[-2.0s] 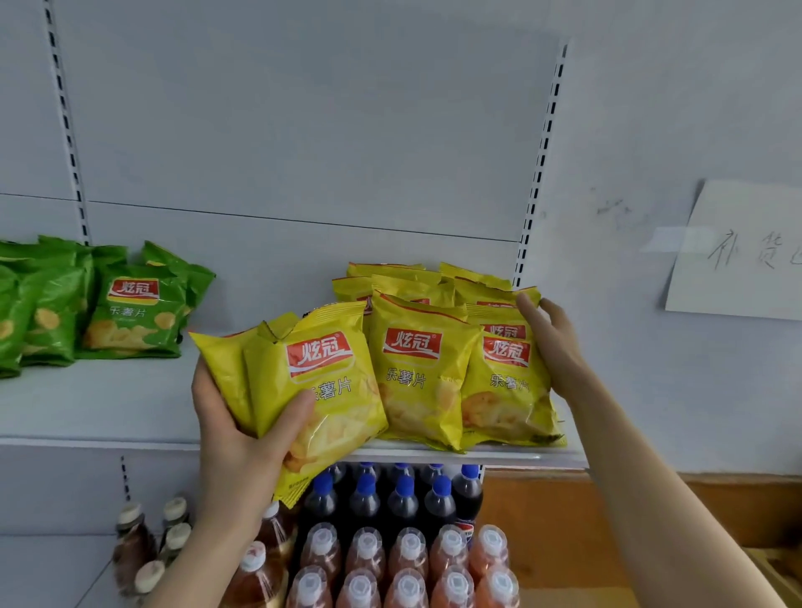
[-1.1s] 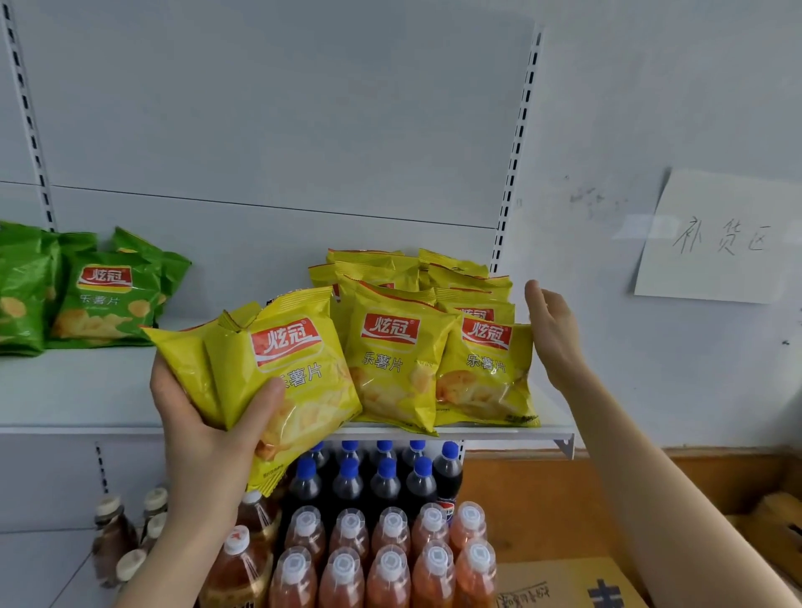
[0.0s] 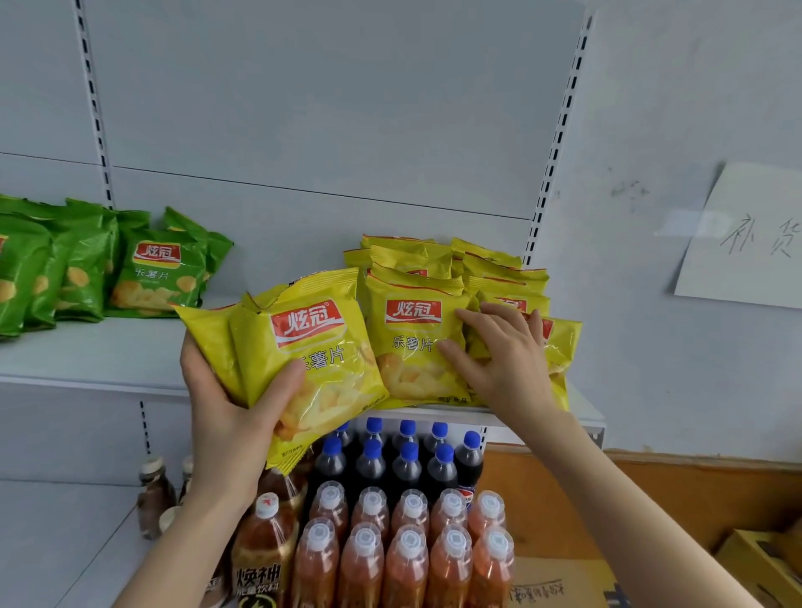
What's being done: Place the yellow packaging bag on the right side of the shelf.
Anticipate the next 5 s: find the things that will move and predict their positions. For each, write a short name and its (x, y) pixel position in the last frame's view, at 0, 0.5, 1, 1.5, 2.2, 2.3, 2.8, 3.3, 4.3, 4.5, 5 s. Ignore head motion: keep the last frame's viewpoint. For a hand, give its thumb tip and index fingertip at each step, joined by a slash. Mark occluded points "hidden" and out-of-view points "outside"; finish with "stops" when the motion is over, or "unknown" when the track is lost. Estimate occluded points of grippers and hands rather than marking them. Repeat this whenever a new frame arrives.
yellow chip bag 1: (311, 364) (273, 351) (253, 330) (235, 327) (70, 265) (89, 265) (145, 271) (253, 310) (67, 264) (90, 266) (113, 270)
yellow chip bag 2: (213, 345) (166, 347) (159, 313) (134, 310) outside outside (65, 251) (175, 286) outside outside (20, 240)
yellow chip bag 3: (417, 340) (407, 336) (387, 319) (368, 303) (249, 251) (255, 252) (238, 229) stops
yellow chip bag 4: (554, 357) (554, 357) (554, 357) (554, 357) (554, 357) (554, 357) (554, 357) (541, 373) (317, 273) (318, 276) (313, 281)
left hand: (301, 370)/(217, 307) (261, 357)/(187, 314) (229, 337)/(192, 294) (210, 330)/(166, 284) (46, 262)/(20, 223) (77, 270)/(37, 224) (122, 266)/(107, 238) (229, 307)/(210, 270) (48, 267)/(14, 219) (74, 265)/(43, 220) (87, 271)/(62, 223)
right hand: (442, 337)/(456, 315) (442, 328)/(450, 308) (437, 316)/(454, 296) (423, 302)/(438, 282) (312, 258)/(313, 240) (318, 265)/(317, 245) (313, 256)/(315, 240) (511, 354)/(586, 375) (287, 267)/(332, 259) (287, 275)/(335, 268) (299, 285)/(342, 283)

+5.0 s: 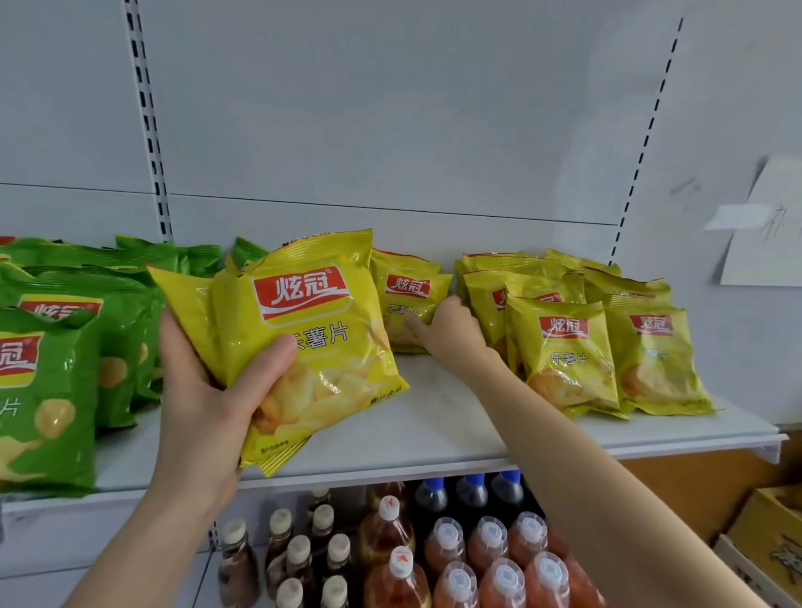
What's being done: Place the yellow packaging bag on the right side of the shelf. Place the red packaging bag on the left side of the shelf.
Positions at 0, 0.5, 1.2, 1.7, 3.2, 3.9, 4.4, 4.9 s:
yellow chip bag 1: (313, 341) (305, 340) (327, 340) (387, 357) hidden (446, 276) hidden hidden
yellow chip bag 2: (193, 316) (182, 317) (227, 318) (304, 342) (428, 329) (436, 331) (438, 343) hidden
yellow chip bag 4: (409, 307) (416, 302) (423, 319) hidden hidden hidden hidden hidden
left hand: (284, 346)/(224, 285) (273, 349)/(210, 284) (322, 345)/(252, 283) (318, 295)/(302, 271) (400, 294)/(376, 283) (429, 352)/(405, 308) (422, 377)/(390, 379) outside
right hand: (409, 316)/(446, 308) (368, 329)/(360, 307) (412, 270)/(404, 264) (398, 345)/(422, 280) (460, 308)/(472, 288) (462, 318)/(483, 293) (417, 264)/(415, 261) outside

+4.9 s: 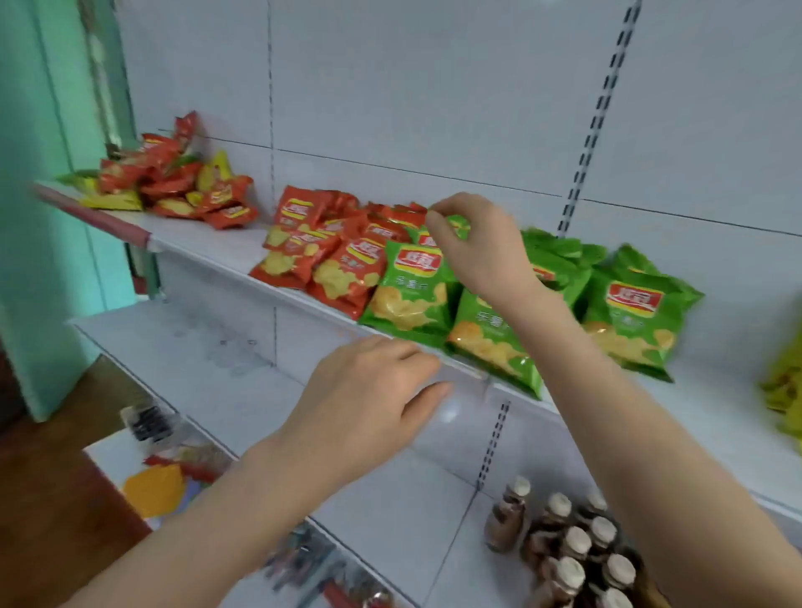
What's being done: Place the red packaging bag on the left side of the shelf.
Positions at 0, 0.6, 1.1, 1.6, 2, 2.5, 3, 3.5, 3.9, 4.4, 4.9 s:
red chip bag 1: (223, 193) (223, 193) (223, 193) (223, 193) (225, 200) (187, 192) (135, 167) (37, 112) (26, 125) (34, 137) (90, 142)
red chip bag 2: (231, 217) (231, 217) (231, 217) (231, 217) (231, 217) (235, 218) (138, 147) (38, 74) (29, 90) (43, 105) (121, 110)
pair of red chip bags: (135, 165) (135, 165) (135, 165) (135, 165) (135, 165) (135, 165) (135, 165) (135, 165) (139, 164) (153, 163) (168, 167)
left hand: (441, 382)/(418, 387) (46, 285)/(58, 294) (40, 210)/(44, 224) (93, 194)/(105, 205) (118, 200)/(136, 205) (167, 192)/(181, 144) (119, 181)/(127, 165) (18, 122)/(19, 109) (1, 125)/(8, 115) (7, 133)/(19, 126) (54, 142)/(80, 138)
right hand: (429, 212)/(426, 216) (90, 190)/(99, 192) (72, 157)/(82, 160) (180, 166)/(212, 174) (210, 192)/(231, 198) (161, 176)/(179, 149) (95, 140)/(99, 106) (114, 143)/(154, 151) (127, 150)/(152, 150) (143, 145)/(159, 146) (159, 145)/(175, 143)

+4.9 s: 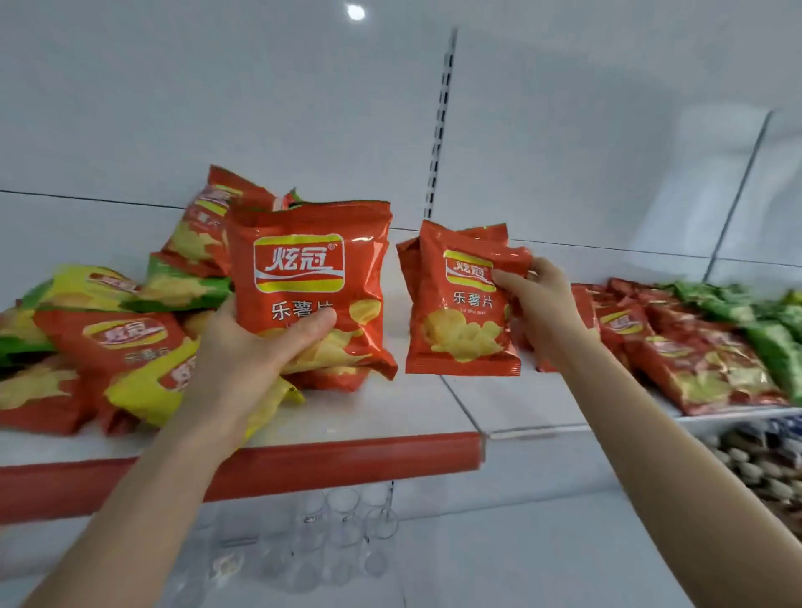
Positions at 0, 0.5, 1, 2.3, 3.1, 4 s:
red chip bag 1: (313, 288) (548, 311) (557, 313) (584, 315) (625, 321) (669, 324)
red chip bag 2: (288, 199) (456, 247) (456, 255) (466, 261) (482, 264) (499, 270)
pair of red chip bags: (466, 301) (620, 350) (636, 342) (621, 342) (632, 359) (632, 359)
left hand: (345, 320)/(303, 287) (528, 332)/(495, 309) (537, 333)/(490, 308) (542, 334)/(493, 309) (560, 338)/(511, 313) (577, 345)/(532, 319)
right hand: (489, 272)/(499, 263) (620, 320)/(628, 309) (656, 307)/(669, 289) (593, 389)/(596, 350) (655, 365)/(682, 339) (652, 352)/(670, 327)

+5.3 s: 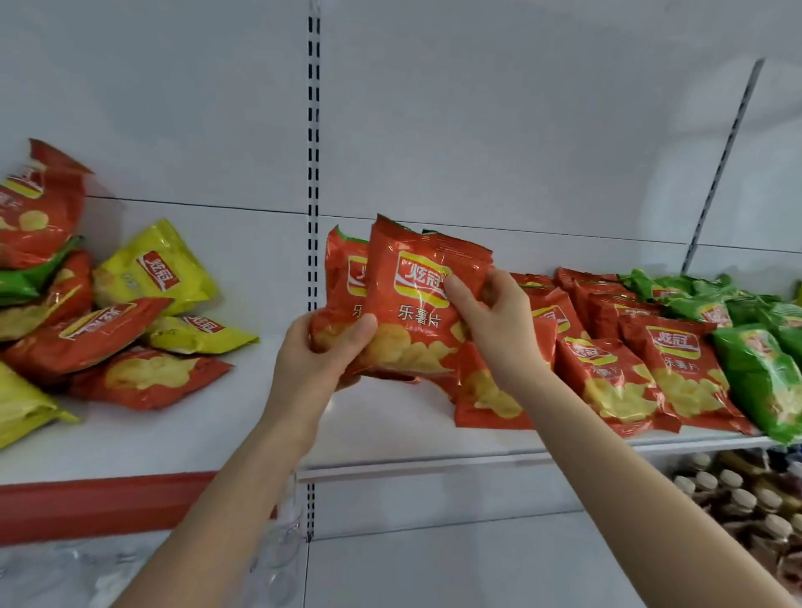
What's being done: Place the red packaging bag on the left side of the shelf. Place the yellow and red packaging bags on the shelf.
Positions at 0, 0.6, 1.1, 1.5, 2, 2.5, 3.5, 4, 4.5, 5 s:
red chip bag 1: (420, 307) (388, 239) (368, 294) (353, 302) stops
red chip bag 2: (343, 295) (281, 309) (273, 315) (300, 321) (344, 308) (387, 318) stops
yellow chip bag 5: (25, 407) (25, 407) (25, 407) (25, 407) (25, 407) (25, 407) (25, 407) (25, 407) outside outside
left hand: (374, 318)/(347, 303) (271, 324)/(255, 313) (258, 328)/(243, 313) (280, 328)/(270, 322) (326, 308)/(310, 306) (353, 397)/(341, 367) (324, 397)/(308, 413) outside outside outside
right hand: (443, 271)/(452, 275) (410, 228)/(417, 229) (393, 285)/(407, 261) (384, 252)/(393, 237) (341, 277)/(344, 252) (379, 284)/(381, 256) (312, 247)/(320, 254) outside/(18, 304) outside (85, 312)/(144, 292)

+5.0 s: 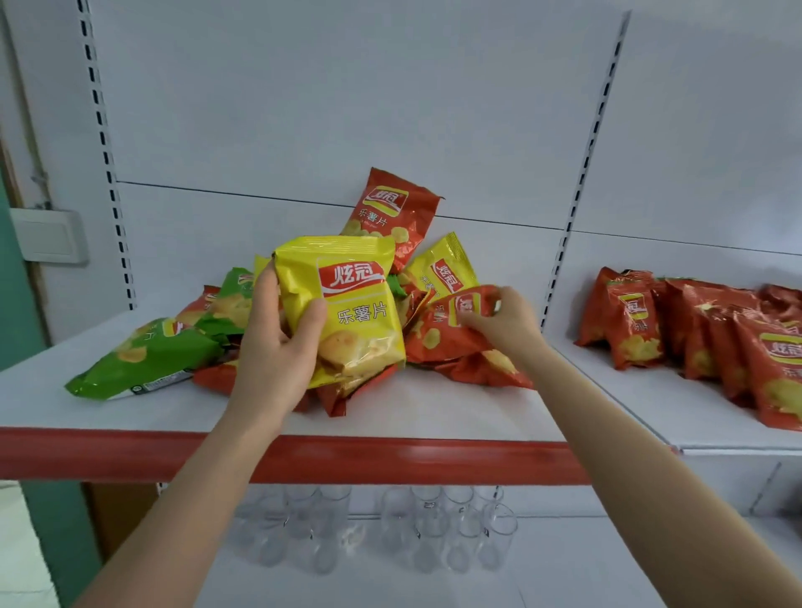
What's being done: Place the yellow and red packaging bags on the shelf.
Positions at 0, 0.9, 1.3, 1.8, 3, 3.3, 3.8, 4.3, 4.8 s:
yellow chip bag 5: (341, 311) (311, 236) (226, 223) (418, 275) (524, 300) (529, 296) (582, 293) (566, 328) (579, 340)
red chip bag 3: (451, 326) (387, 263) (320, 244) (500, 303) (609, 326) (616, 323) (664, 317) (674, 346) (667, 342)
red chip bag 4: (391, 213) (391, 213) (405, 218) (608, 300) (643, 325) (645, 294) stops
left hand: (322, 293)/(307, 256) (379, 262)/(323, 207) (308, 241)/(258, 203) (497, 307)/(446, 256) (589, 325)/(566, 283) (608, 322)/(554, 280) (642, 297)/(620, 281) (542, 299)/(561, 306) (555, 307)/(574, 316)
right hand: (457, 309)/(482, 294) (450, 187)/(452, 201) (406, 224)/(418, 224) (633, 299)/(649, 279) (623, 352)/(633, 303) (659, 295)/(645, 290) (673, 311)/(679, 272) (703, 332)/(693, 309) (657, 342)/(684, 305)

